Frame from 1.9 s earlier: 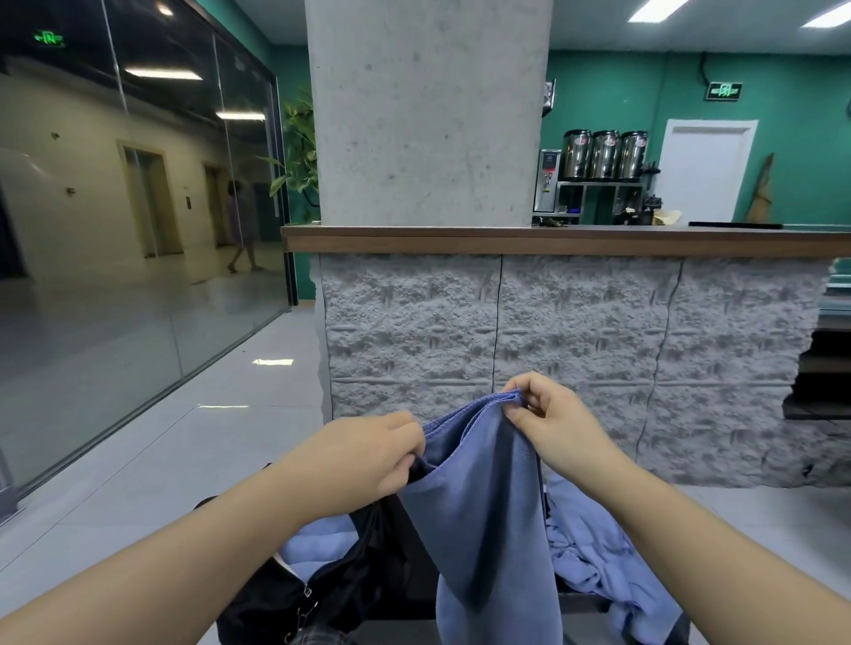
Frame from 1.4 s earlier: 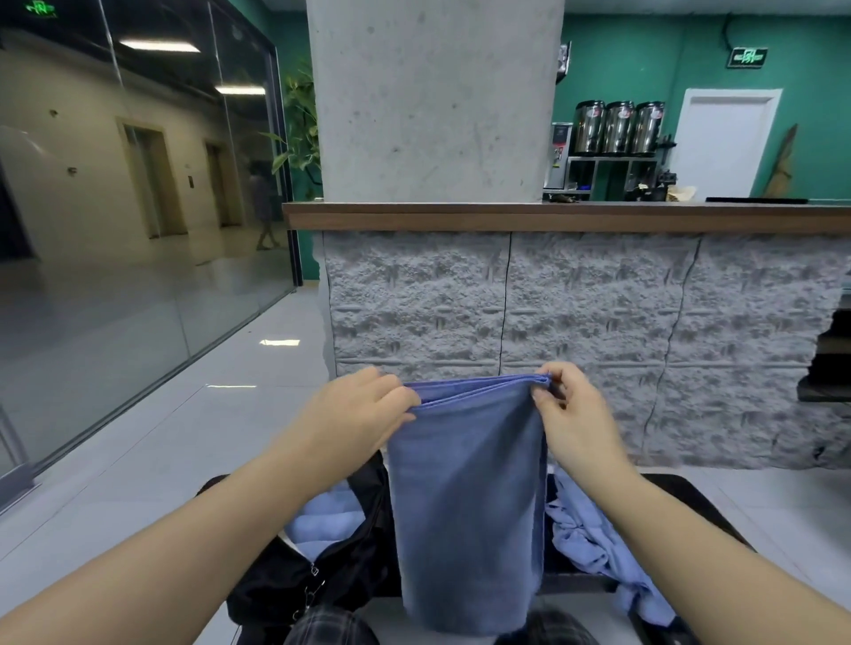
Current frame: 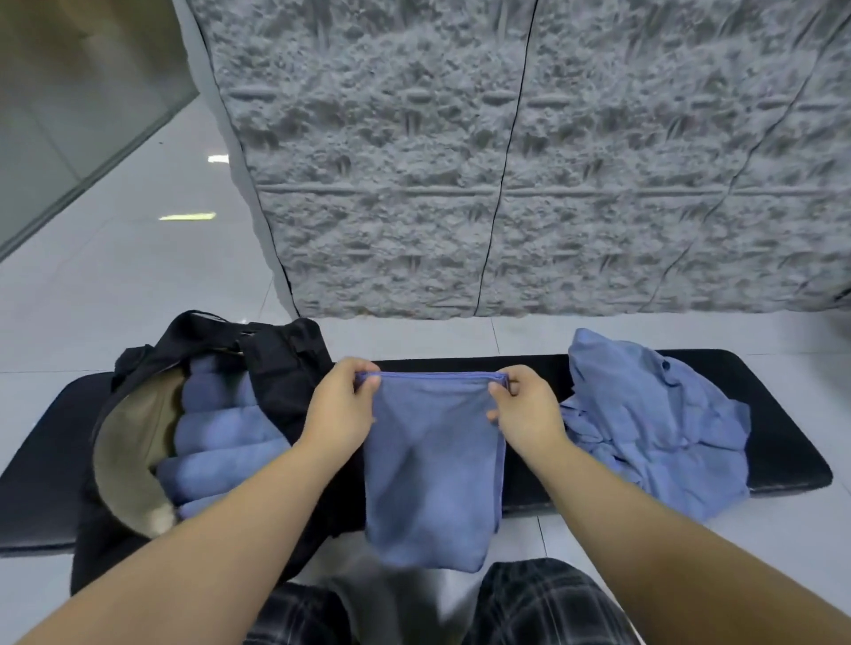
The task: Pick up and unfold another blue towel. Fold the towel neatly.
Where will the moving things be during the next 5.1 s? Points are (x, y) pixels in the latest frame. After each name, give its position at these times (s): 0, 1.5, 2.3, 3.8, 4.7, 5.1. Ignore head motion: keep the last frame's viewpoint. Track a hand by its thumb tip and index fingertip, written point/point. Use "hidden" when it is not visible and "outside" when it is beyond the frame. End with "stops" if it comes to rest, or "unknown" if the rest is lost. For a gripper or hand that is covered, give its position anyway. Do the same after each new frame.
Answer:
blue towel: (433, 465) (421, 437) (422, 437) (421, 426) stops
left hand: (371, 373)/(376, 372) (394, 525)/(422, 489) (364, 568)/(393, 516) (363, 545)/(390, 499) (407, 521)/(409, 490) (387, 504)/(404, 477)
right hand: (497, 384)/(493, 390) (482, 512)/(500, 517) (473, 507)/(460, 499) (467, 499)/(453, 483) (463, 495)/(456, 488) (451, 509)/(439, 476)

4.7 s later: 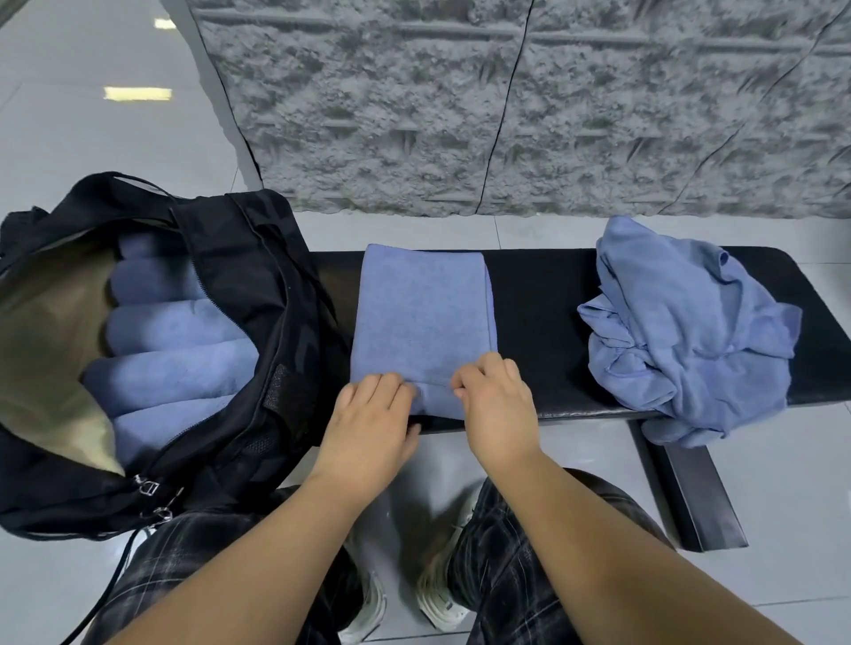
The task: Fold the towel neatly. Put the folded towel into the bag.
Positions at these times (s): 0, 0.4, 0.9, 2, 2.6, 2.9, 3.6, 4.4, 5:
blue towel: (424, 335) (426, 328) (426, 347) (428, 323) (426, 310) (431, 303) (430, 286) (414, 309) (306, 329)
left hand: (403, 433)/(406, 400) (380, 414)/(400, 385) (408, 382)/(406, 388) (412, 341)/(435, 335) (404, 359)/(415, 328) (409, 319)/(415, 319) (407, 313)/(418, 283) (419, 343)/(420, 319) (343, 371)/(311, 304)
right hand: (468, 405)/(461, 397) (454, 420)/(440, 384) (450, 395)/(456, 394) (466, 384)/(446, 359) (458, 331)/(443, 312) (471, 316)/(454, 299) (435, 302)/(444, 267) (422, 333)/(440, 320) (328, 386)/(300, 279)

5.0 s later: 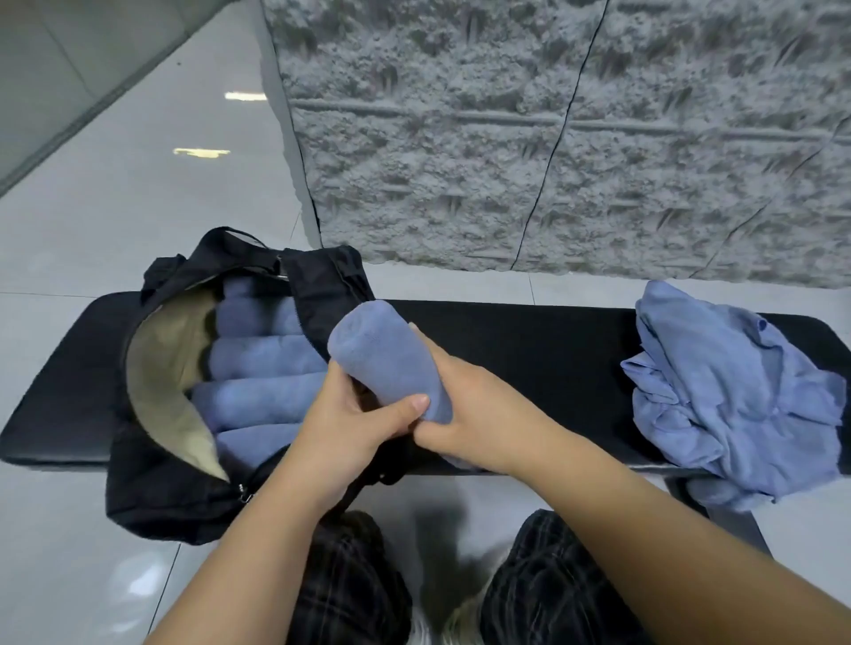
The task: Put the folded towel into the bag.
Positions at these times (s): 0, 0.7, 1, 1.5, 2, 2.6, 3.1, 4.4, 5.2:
blue towel: (396, 366) (286, 334) (263, 377) (205, 434) (241, 443) (236, 475) (249, 483) hidden hidden
black duffel bag: (239, 386) (257, 379) (266, 389) (283, 383) (290, 382) (288, 381) (288, 380) (295, 385) (276, 371)
left hand: (431, 402)/(398, 345) (301, 479)/(273, 471) (282, 497)/(267, 518) (268, 530)/(264, 497) (241, 528)/(258, 483) (182, 521)/(163, 533) (184, 486)/(177, 518) (200, 518)/(188, 517) (248, 436)/(267, 403)
right hand: (412, 416)/(392, 323) (251, 331)/(293, 304) (242, 395)/(280, 357) (240, 475)/(234, 423) (258, 498)/(277, 428) (282, 480)/(259, 463) (286, 490)/(264, 481) (287, 470)/(289, 489) (288, 455)/(280, 458)

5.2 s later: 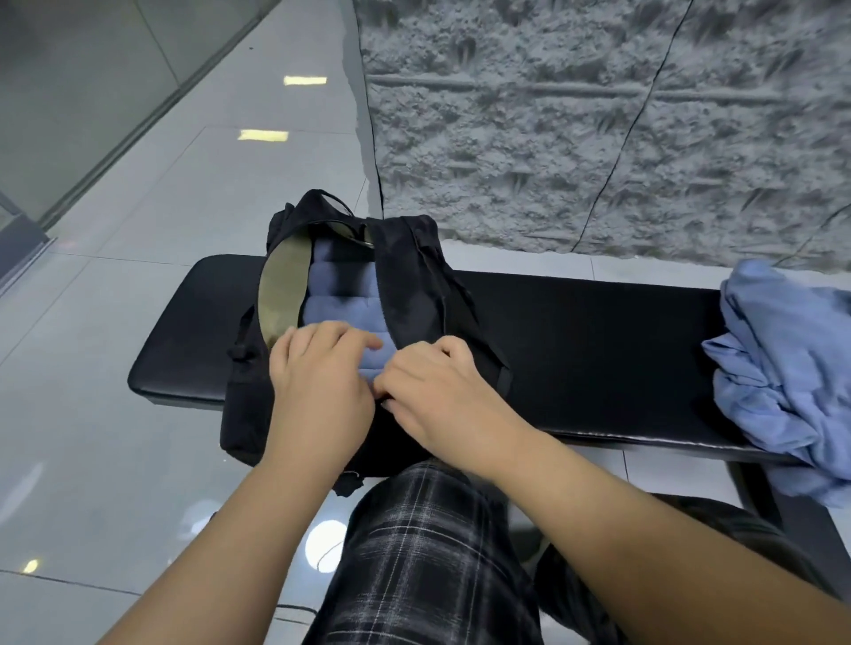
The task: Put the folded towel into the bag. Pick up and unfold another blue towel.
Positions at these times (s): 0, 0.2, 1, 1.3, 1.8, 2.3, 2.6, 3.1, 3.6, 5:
blue towel: (791, 359) (791, 359) (844, 358) (839, 352) (742, 311) (712, 329) (706, 316) (699, 324) (622, 338) (577, 343)
left hand: (355, 378)/(371, 351) (402, 335)/(429, 302) (577, 344)/(586, 320) (570, 344)/(575, 324) (563, 315)/(574, 299) (531, 349)/(555, 337) (577, 334)/(605, 327) (605, 308)/(594, 318) (590, 318)/(592, 298) (529, 278)/(554, 264)
right hand: (396, 394)/(384, 398) (452, 381)/(425, 367) (753, 368)/(764, 346) (749, 342)/(797, 344) (584, 329)/(569, 295) (610, 352)/(646, 357) (585, 353)/(590, 354) (595, 342)/(587, 331) (632, 322)/(648, 336) (591, 354)/(589, 371)

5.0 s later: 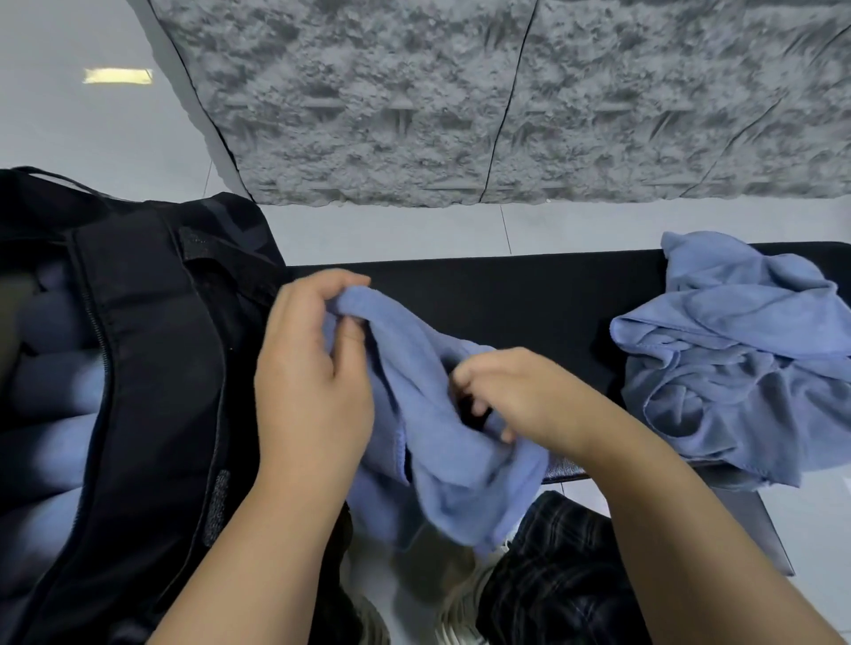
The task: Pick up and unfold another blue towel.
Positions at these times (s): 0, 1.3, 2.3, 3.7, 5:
blue towel: (432, 419) (440, 407) (457, 377) (433, 400) (422, 403)
left hand: (356, 305)/(378, 288) (428, 352)/(477, 346) (417, 316)/(415, 265) (435, 338)/(446, 332) (391, 321)/(386, 334)
right hand: (477, 390)/(475, 415) (424, 373)/(404, 395) (553, 297)/(563, 305) (441, 342)/(423, 341) (438, 320)/(436, 321)

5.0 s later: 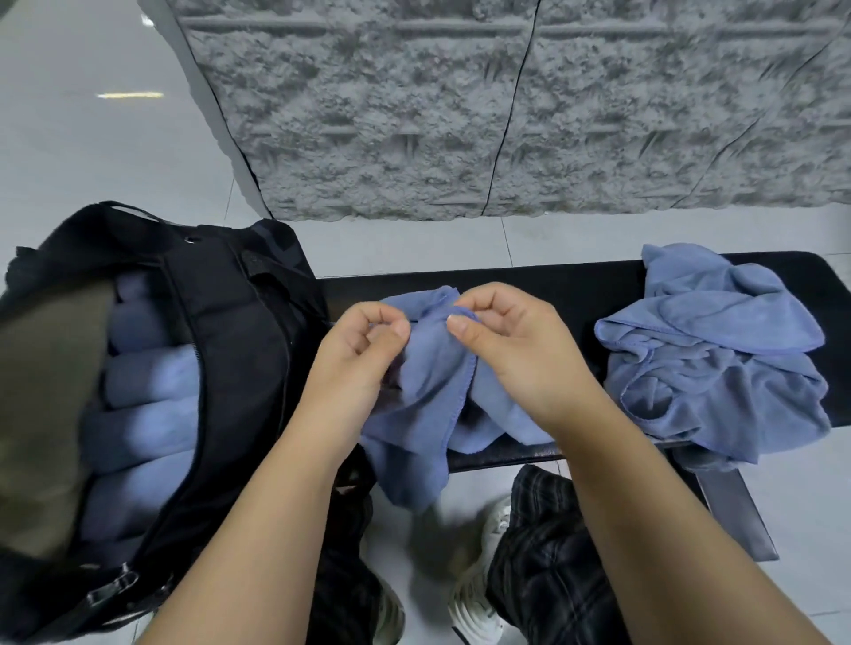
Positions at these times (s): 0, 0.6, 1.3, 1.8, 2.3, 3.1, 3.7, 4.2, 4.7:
blue towel: (436, 386) (551, 406) outside hidden hidden hidden hidden hidden outside
left hand: (411, 322)/(407, 332) (356, 519)/(317, 479) unknown
right hand: (448, 321)/(446, 322) outside/(765, 134) unknown

